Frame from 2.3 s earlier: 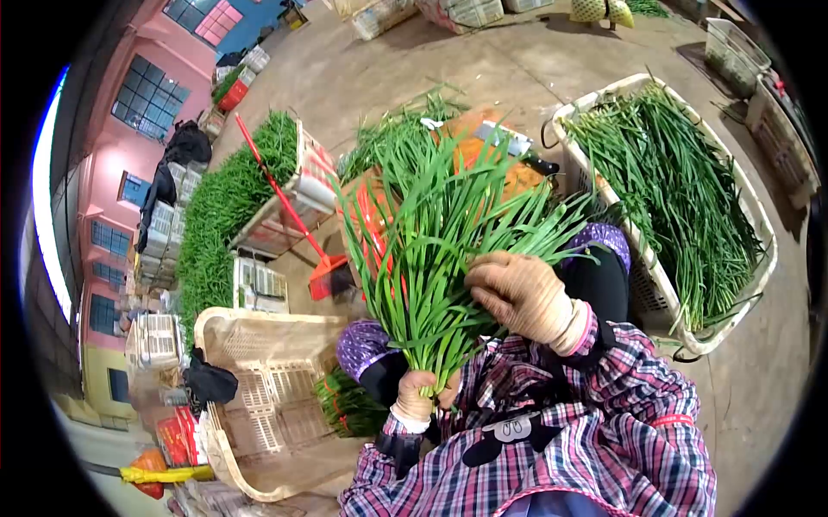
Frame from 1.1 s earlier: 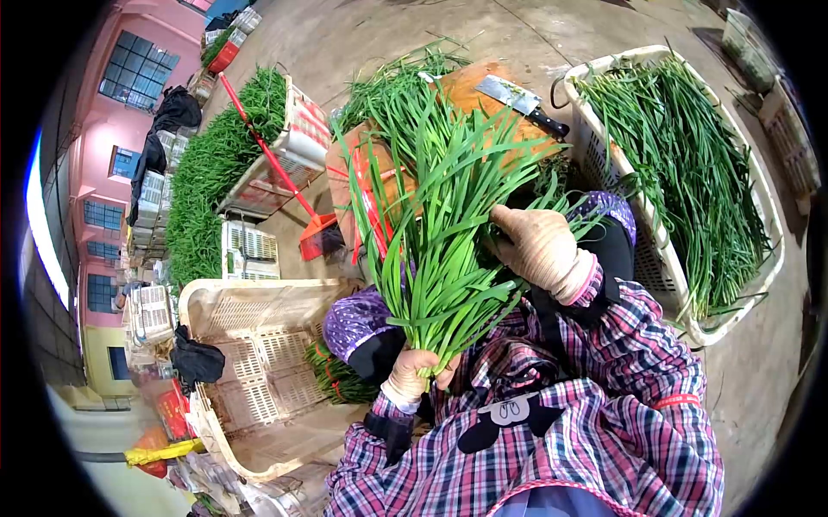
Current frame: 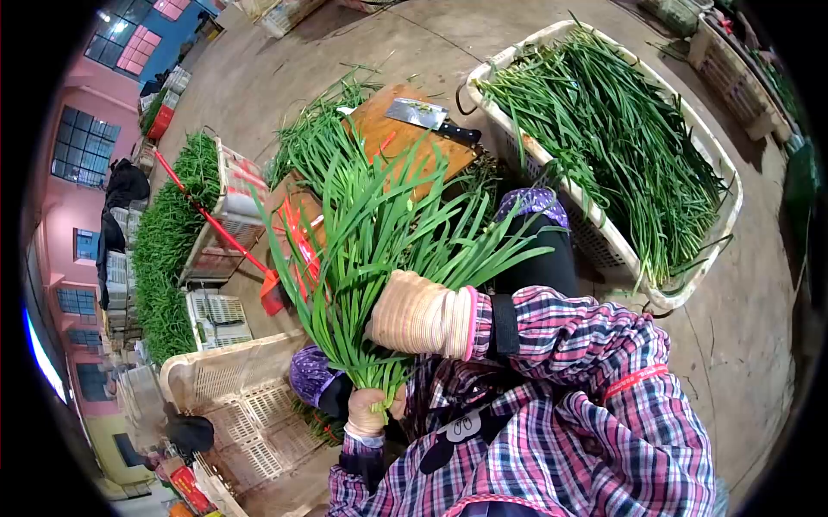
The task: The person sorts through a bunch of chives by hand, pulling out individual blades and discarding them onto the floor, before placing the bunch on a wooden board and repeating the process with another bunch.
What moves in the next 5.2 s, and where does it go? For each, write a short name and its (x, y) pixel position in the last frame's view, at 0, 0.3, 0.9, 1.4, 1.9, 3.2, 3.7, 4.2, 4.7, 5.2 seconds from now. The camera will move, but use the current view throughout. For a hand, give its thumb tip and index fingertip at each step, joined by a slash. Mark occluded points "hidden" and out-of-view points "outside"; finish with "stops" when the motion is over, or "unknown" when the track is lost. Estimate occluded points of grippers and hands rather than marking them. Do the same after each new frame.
bunch of green chives: (369, 265) (366, 268) (332, 258) (330, 269) (335, 277) (346, 257) (334, 237) (356, 249) (392, 262) (393, 278)
left hand: (379, 389)/(398, 375) (378, 387)/(397, 380) (346, 368)/(367, 359) (343, 374)/(366, 364) (354, 376)/(378, 377) (359, 380)/(373, 355) (339, 349)/(351, 328) (347, 353)/(344, 330) (372, 380)/(368, 357) (385, 375)/(379, 351)
right hand: (394, 333)/(400, 327) (397, 334)/(390, 327) (534, 152)/(522, 132) (465, 188)/(457, 160) (430, 246)/(426, 229) (393, 294)/(385, 285) (711, 257)/(710, 249) (659, 307)/(664, 300) (519, 173)/(501, 151) (444, 203)/(419, 190)

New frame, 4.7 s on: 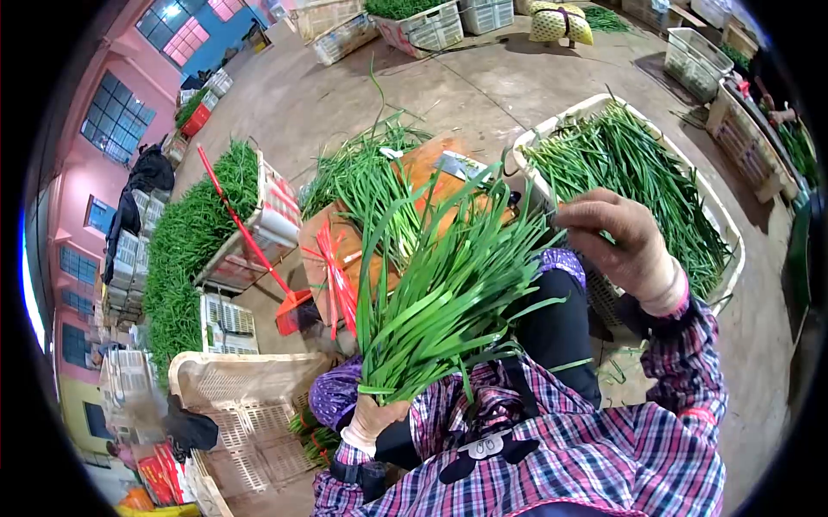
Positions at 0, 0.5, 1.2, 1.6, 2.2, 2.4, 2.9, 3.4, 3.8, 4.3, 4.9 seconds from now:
bunch of green chives: (440, 300) (441, 314) (445, 313) (453, 317) (438, 313) (439, 315) (440, 312) (445, 309) (434, 315) stops
left hand: (406, 404)/(405, 382) (422, 400)/(419, 377) (417, 396)/(414, 375) (421, 401)/(417, 377) (425, 398)/(422, 379) (426, 398)/(421, 380) (428, 403)/(424, 378) (427, 402)/(426, 378) (414, 410)/(417, 383) stops
right hand: (577, 238)/(568, 221) (516, 255)/(502, 242) (548, 241)/(553, 236) (529, 272)/(525, 260) (483, 326)/(460, 306) (479, 331)/(455, 310) (477, 337)/(460, 322) (473, 338)/(469, 333) (499, 275)/(493, 267) (477, 277)/(475, 265) (469, 320)/(458, 306)

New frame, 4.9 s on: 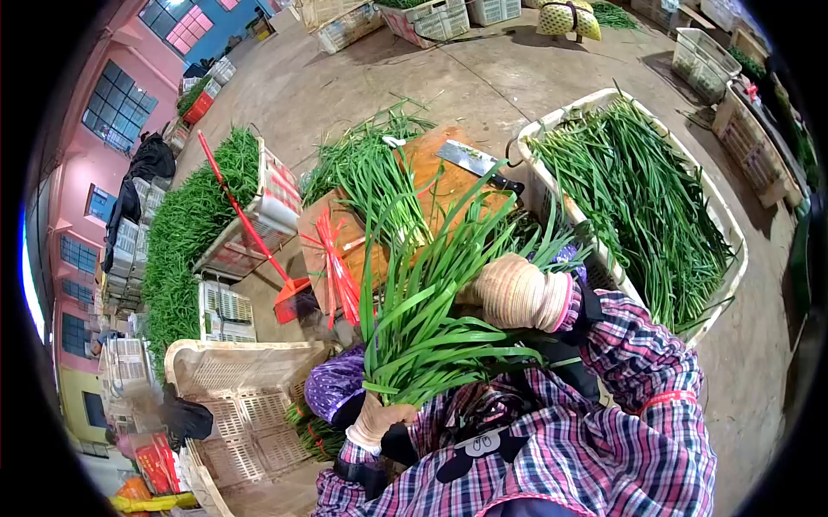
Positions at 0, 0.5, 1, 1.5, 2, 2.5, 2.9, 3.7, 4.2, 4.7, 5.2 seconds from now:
bunch of green chives: (433, 310) (444, 313) (446, 313) (450, 313) (432, 310) (452, 314) (443, 313) (448, 313) (451, 319) (447, 320) (423, 313)
right hand: (468, 313)/(457, 297) (483, 327)/(476, 307) (478, 324)/(473, 310) (479, 327)/(471, 314) (465, 324)/(462, 307) (471, 328)/(463, 318) (465, 332)/(462, 320) (457, 334)/(444, 322) (475, 318)/(471, 302) (511, 271)/(502, 257) (506, 293)/(503, 279)

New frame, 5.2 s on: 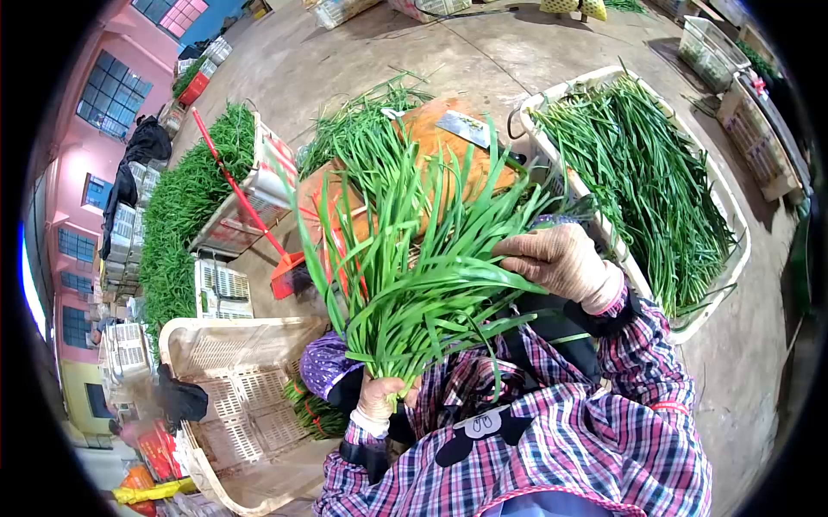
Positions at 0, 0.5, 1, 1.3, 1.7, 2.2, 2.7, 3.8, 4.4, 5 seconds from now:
bunch of green chives: (420, 284) (413, 272) (403, 235) (436, 237) (432, 212) (455, 166) (495, 116) (498, 76) (417, 36) (435, 71)
left hand: (400, 381)/(413, 359) (394, 379)/(406, 358) (385, 349)/(404, 342) (395, 330)/(397, 309) (339, 269)/(336, 200) (375, 212)/(384, 167) (430, 195)/(418, 121) (382, 173)/(375, 131) (426, 60)/(427, 56) (431, 81)/(429, 84)
right hand: (508, 264)/(505, 249) (548, 234)/(542, 222) (649, 352)/(648, 345) (627, 386)/(642, 356) (396, 384)/(376, 327) (479, 169)/(404, 159) (507, 99)/(482, 90) (510, 67)/(479, 64) (421, 69)/(414, 61) (424, 89)/(423, 85)

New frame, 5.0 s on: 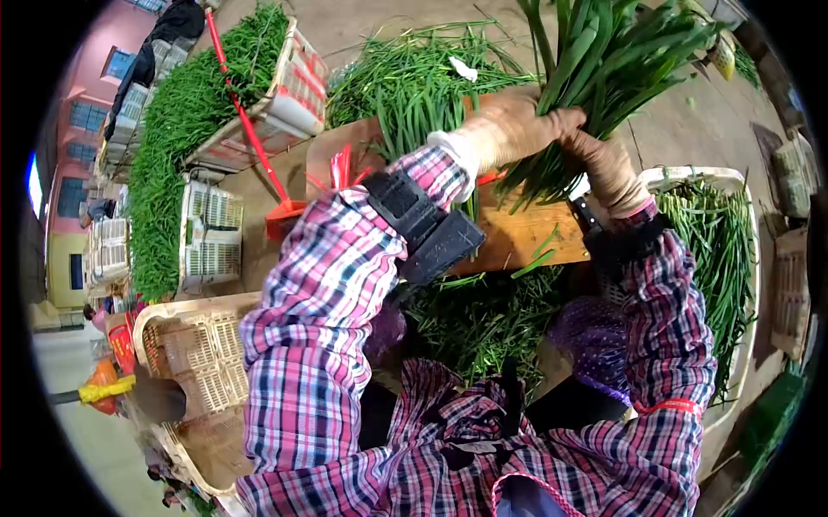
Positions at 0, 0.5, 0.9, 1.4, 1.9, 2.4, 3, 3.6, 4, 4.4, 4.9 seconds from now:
bunch of green chives: (582, 97) (424, 141) (426, 167) (425, 169) (424, 166) (416, 160) stops
left hand: (573, 114)/(559, 104) (412, 109)/(415, 132) (384, 136)/(396, 144) (401, 195)/(394, 190) (423, 208)/(404, 197) (383, 234)/(378, 216) (436, 320)/(435, 350) (651, 394)/(656, 354) (656, 411)/(652, 408) (658, 392)/(651, 392) (659, 395)/(652, 401)
right hand: (560, 125)/(555, 109) (401, 131)/(400, 133) (405, 146)/(438, 135) (462, 196)/(470, 161) (442, 233)/(444, 194) (543, 302)/(544, 267) (694, 414)/(694, 394) (678, 446)/(681, 435) (662, 429)/(682, 426) (655, 424)/(672, 419) (643, 417)/(656, 413)

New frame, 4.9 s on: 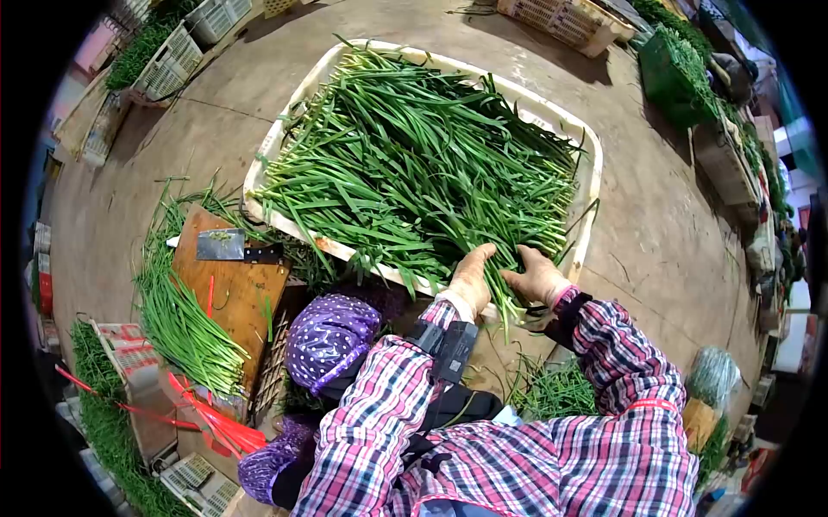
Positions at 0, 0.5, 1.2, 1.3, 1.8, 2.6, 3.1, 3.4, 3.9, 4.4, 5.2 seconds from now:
bunch of green chives: (481, 239) (464, 228) (474, 251) (504, 235) (490, 248) (127, 355) (155, 345) (184, 397) (254, 469) (276, 488) (273, 490)
left hand: (487, 242)/(497, 248) (476, 235)/(488, 242) (482, 280)/(488, 265) (502, 300)/(500, 281) (515, 354)/(515, 314) (133, 414)/(118, 366) (152, 367)/(156, 331) (196, 410)/(191, 385) (220, 490)/(218, 474) (248, 516)/(251, 503) outside
right hand: (501, 271)/(518, 247) (484, 296)/(494, 248) (518, 270)/(493, 242) (522, 268)/(495, 233) (481, 305)/(462, 288) (149, 406)/(132, 360) (166, 383)/(151, 355) (205, 440)/(182, 412) (313, 440)/(261, 409) (310, 472)/(307, 465) (286, 468)/(239, 441)

